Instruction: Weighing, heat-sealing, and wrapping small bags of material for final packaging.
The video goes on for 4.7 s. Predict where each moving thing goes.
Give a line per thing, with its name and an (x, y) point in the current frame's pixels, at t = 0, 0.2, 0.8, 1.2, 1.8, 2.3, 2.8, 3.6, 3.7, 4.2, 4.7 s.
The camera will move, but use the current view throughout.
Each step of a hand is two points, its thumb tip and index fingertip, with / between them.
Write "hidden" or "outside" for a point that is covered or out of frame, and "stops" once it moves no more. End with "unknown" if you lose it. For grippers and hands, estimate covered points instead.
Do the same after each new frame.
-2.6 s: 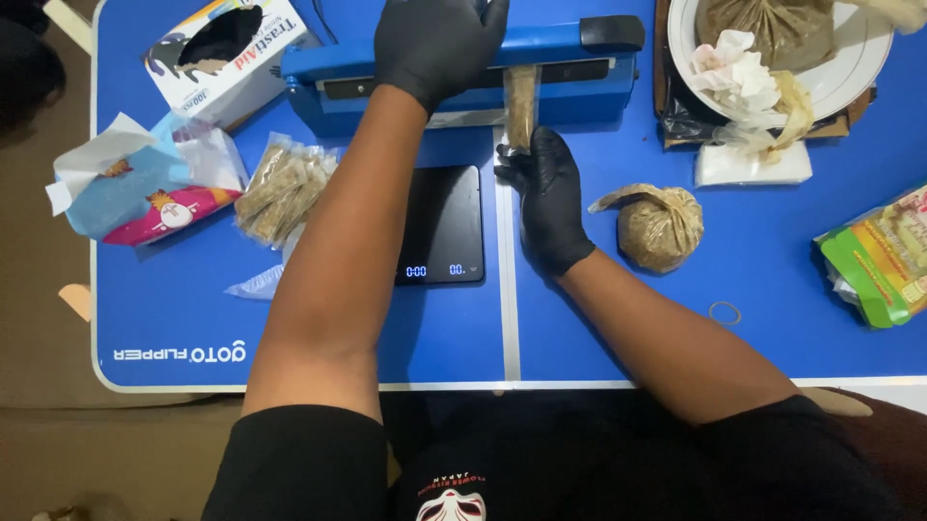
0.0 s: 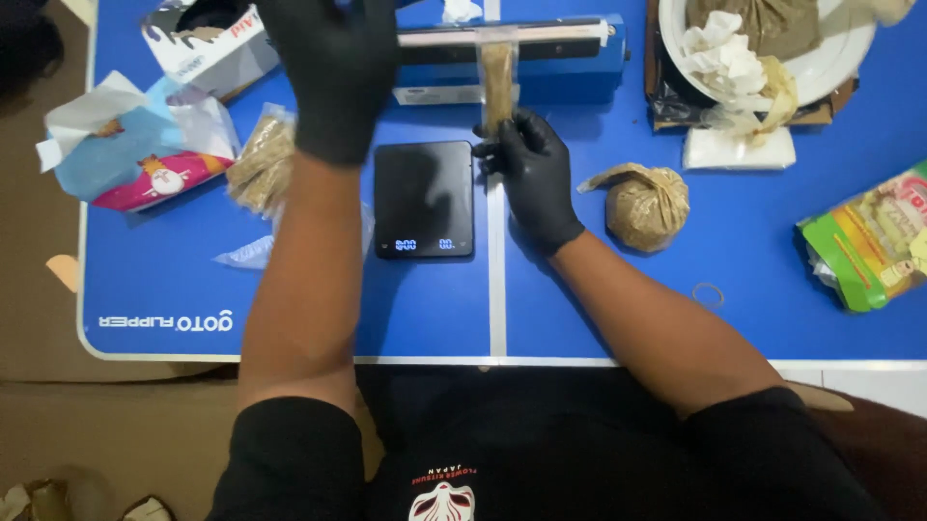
small clear sachet of brown material: (498, 80) (477, 95) (401, 154) (269, 136) (286, 119) hidden hidden hidden hidden hidden hidden
white pack of small plastic bags: (739, 149) (739, 149) (739, 149) (739, 149) (739, 149) (739, 149) (734, 151) (598, 132) (576, 127) (569, 149) (565, 163)
left hand: outside (413, 59)/(408, 29) (409, 161)/(410, 151) (248, 134)/(272, 122) (295, 131)/(266, 101) (525, 187)/(515, 140) (617, 200)/(617, 157) (566, 155)/(545, 81) (547, 143)/(521, 72) (556, 160)/(538, 110) (555, 151)/(541, 103)
right hand: (503, 123)/(495, 123) (485, 139)/(476, 135) (439, 192)/(435, 182) (431, 229)/(410, 212) (593, 216)/(582, 226) (786, 163)/(807, 170) (728, 175)/(859, 90) (596, 169)/(667, 77) (574, 161)/(644, 64) (561, 174)/(590, 94) (547, 196)/(597, 100)

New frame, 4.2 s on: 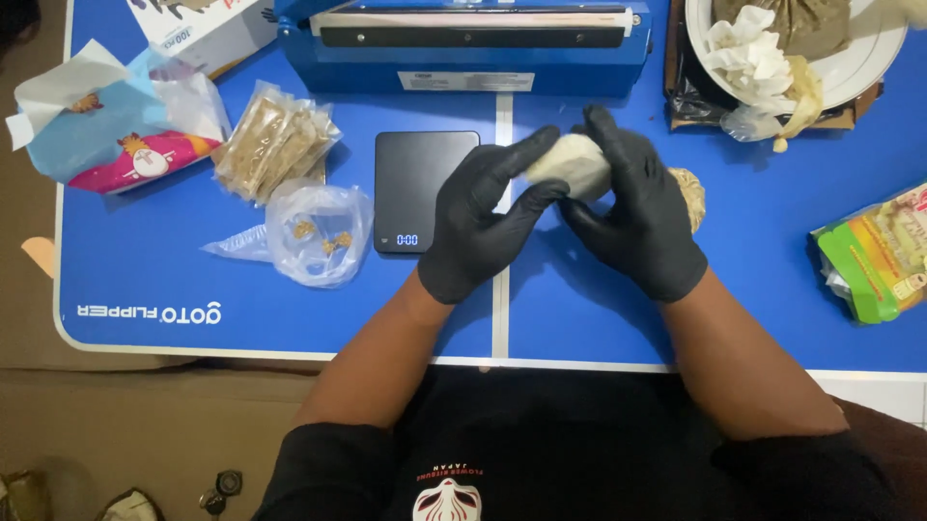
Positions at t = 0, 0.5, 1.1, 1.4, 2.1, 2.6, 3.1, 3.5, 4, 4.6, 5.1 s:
white pack of small plastic bags: (571, 164) (565, 177) (552, 196) (571, 170) (569, 166) (572, 163) (567, 177) (571, 175) (597, 177) (577, 196) (586, 196)
left hand: (559, 184)/(541, 133) (557, 174)/(545, 124) (528, 157)/(542, 142) (564, 186)/(556, 150) (547, 192)/(538, 127) (542, 170)/(542, 135) (536, 169)/(543, 151) (532, 170)/(547, 148) (573, 206)/(567, 159) (548, 188)/(569, 169) (544, 174)/(551, 179)
right hand: (562, 193)/(599, 116) (546, 217)/(604, 120) (558, 207)/(566, 137) (563, 199)/(605, 123) (568, 210)/(627, 129) (565, 203)/(590, 140) (563, 203)/(585, 155) (562, 202)/(589, 162) (627, 184)/(624, 176) (594, 184)/(594, 171) (560, 219)/(561, 189)

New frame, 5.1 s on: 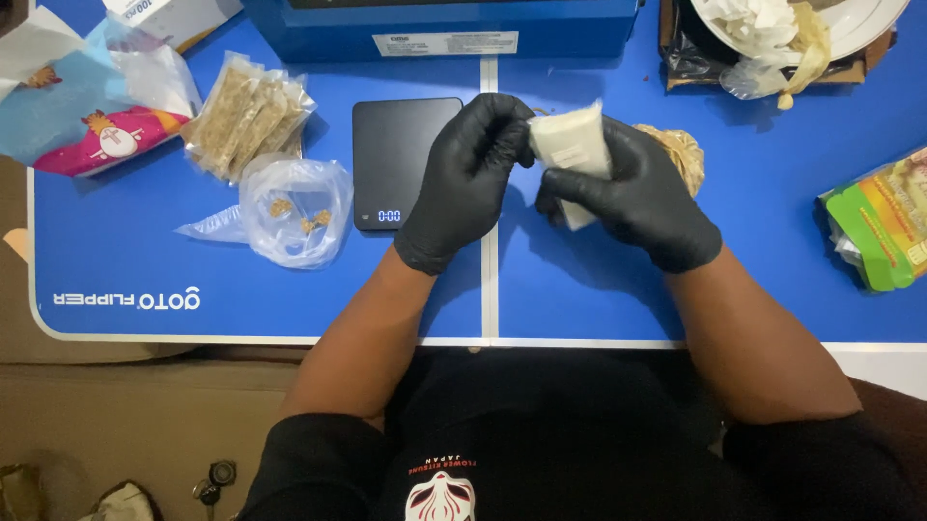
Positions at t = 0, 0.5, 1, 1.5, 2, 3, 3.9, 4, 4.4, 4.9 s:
white pack of small plastic bags: (575, 161) (587, 160) (584, 164) (588, 161) (587, 159) (583, 161) (571, 148) (576, 139) (610, 111) (541, 125)
left hand: (521, 125)/(530, 132) (538, 139)/(534, 115) (532, 139)/(533, 129) (530, 135)/(539, 127) (534, 142)/(542, 123) (524, 127)/(533, 121) (501, 112)/(508, 129) (506, 109)/(510, 109) (580, 164)/(594, 117) (533, 125)/(533, 99)
right hand: (542, 179)/(543, 147) (568, 170)/(548, 176) (561, 184)/(547, 170) (562, 177)/(553, 159) (561, 177)/(554, 155) (556, 180)/(550, 163) (581, 124)/(560, 171) (582, 120)/(552, 154) (626, 87)/(588, 118) (577, 119)/(564, 131)

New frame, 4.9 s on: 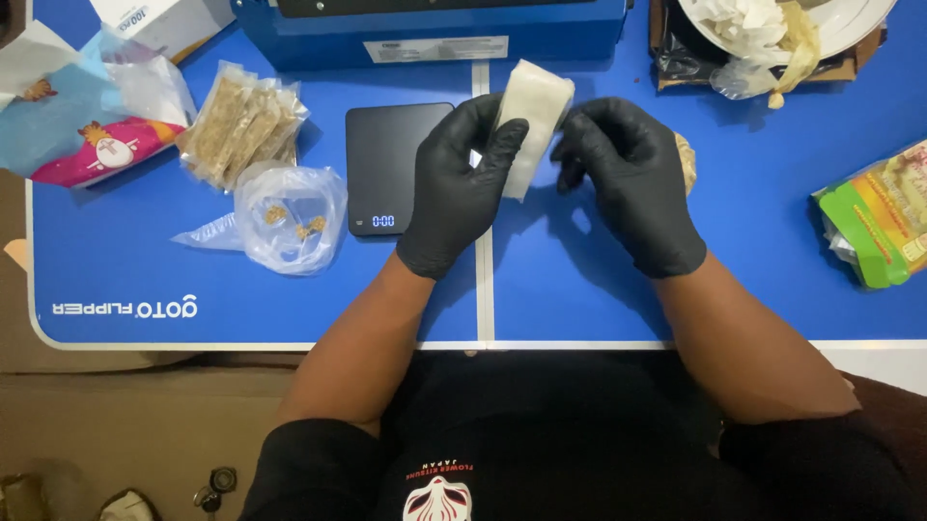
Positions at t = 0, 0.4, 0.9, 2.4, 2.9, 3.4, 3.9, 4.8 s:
white pack of small plastic bags: (529, 127) (545, 130) (534, 136) (531, 160) (529, 173) (531, 174) stops
left hand: (521, 128)/(521, 102) (534, 138)/(528, 81) (564, 158)/(533, 68) (546, 176)/(523, 75) (539, 195)/(533, 85) (541, 194)/(532, 87) (539, 190)/(531, 81) (531, 192)/(555, 111)
right hand: (565, 121)/(552, 133) (569, 134)/(580, 94) (562, 154)/(567, 131) (546, 170)/(543, 128) (542, 184)/(538, 156) (547, 191)/(543, 156) (552, 190)/(540, 134) (556, 186)/(566, 167)

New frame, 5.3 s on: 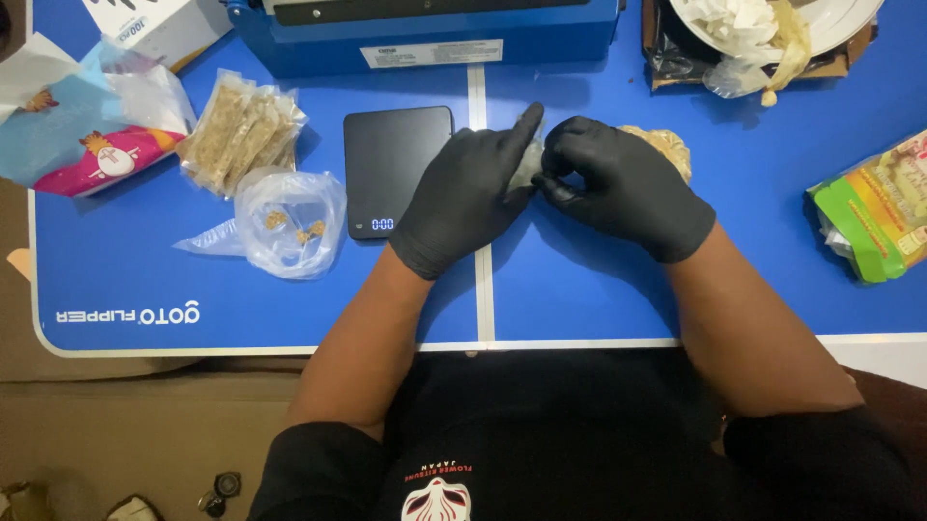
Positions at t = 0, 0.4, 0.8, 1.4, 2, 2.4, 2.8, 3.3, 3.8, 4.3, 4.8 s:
white pack of small plastic bags: (526, 165) (532, 145) (548, 169) (565, 180) (559, 146) (558, 147) (565, 136) (523, 130) (513, 101) (520, 125) (536, 135)
left hand: (519, 186)/(536, 103) (529, 149)/(519, 84) (525, 146)/(522, 98) (533, 152)/(537, 121) (538, 157)/(532, 127) (547, 169)/(531, 137) (532, 149)/(526, 128) (489, 122)/(487, 91) (522, 134)/(453, 36) (531, 141)/(485, 71) (547, 158)/(526, 116)
right hand: (547, 181)/(556, 179) (552, 132)/(549, 120) (561, 138)/(565, 116) (557, 146)/(555, 132) (546, 161)/(553, 107) (560, 135)/(563, 104) (548, 156)/(555, 105) (550, 166)/(539, 78) (560, 144)/(557, 98) (586, 111)/(584, 81) (587, 128)/(590, 93)

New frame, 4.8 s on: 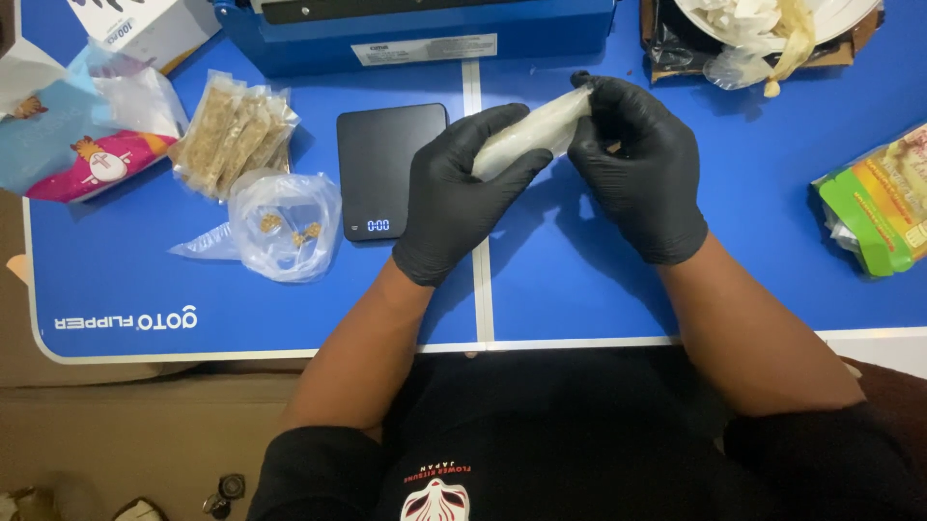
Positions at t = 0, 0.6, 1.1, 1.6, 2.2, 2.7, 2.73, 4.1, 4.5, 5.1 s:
white pack of small plastic bags: (532, 133) (536, 132) (525, 133) (540, 166) (520, 142) (541, 156) (542, 156) (546, 150) (547, 164) (557, 164)
left hand: (543, 157)/(520, 114) (535, 153)/(526, 94) (520, 144)/(525, 101) (560, 176)/(517, 86) (535, 166)/(507, 101) (558, 181)/(542, 108) (559, 182)/(543, 108) (547, 161)/(556, 128) (540, 158)/(556, 144) (553, 168)/(563, 143)
right hand: (584, 125)/(586, 89) (551, 146)/(566, 108) (559, 139)/(561, 139) (581, 121)/(577, 124) (545, 168)/(552, 157) (555, 157)/(557, 122) (557, 155)/(558, 123) (591, 110)/(587, 94) (577, 136)/(568, 94) (589, 135)/(572, 96)

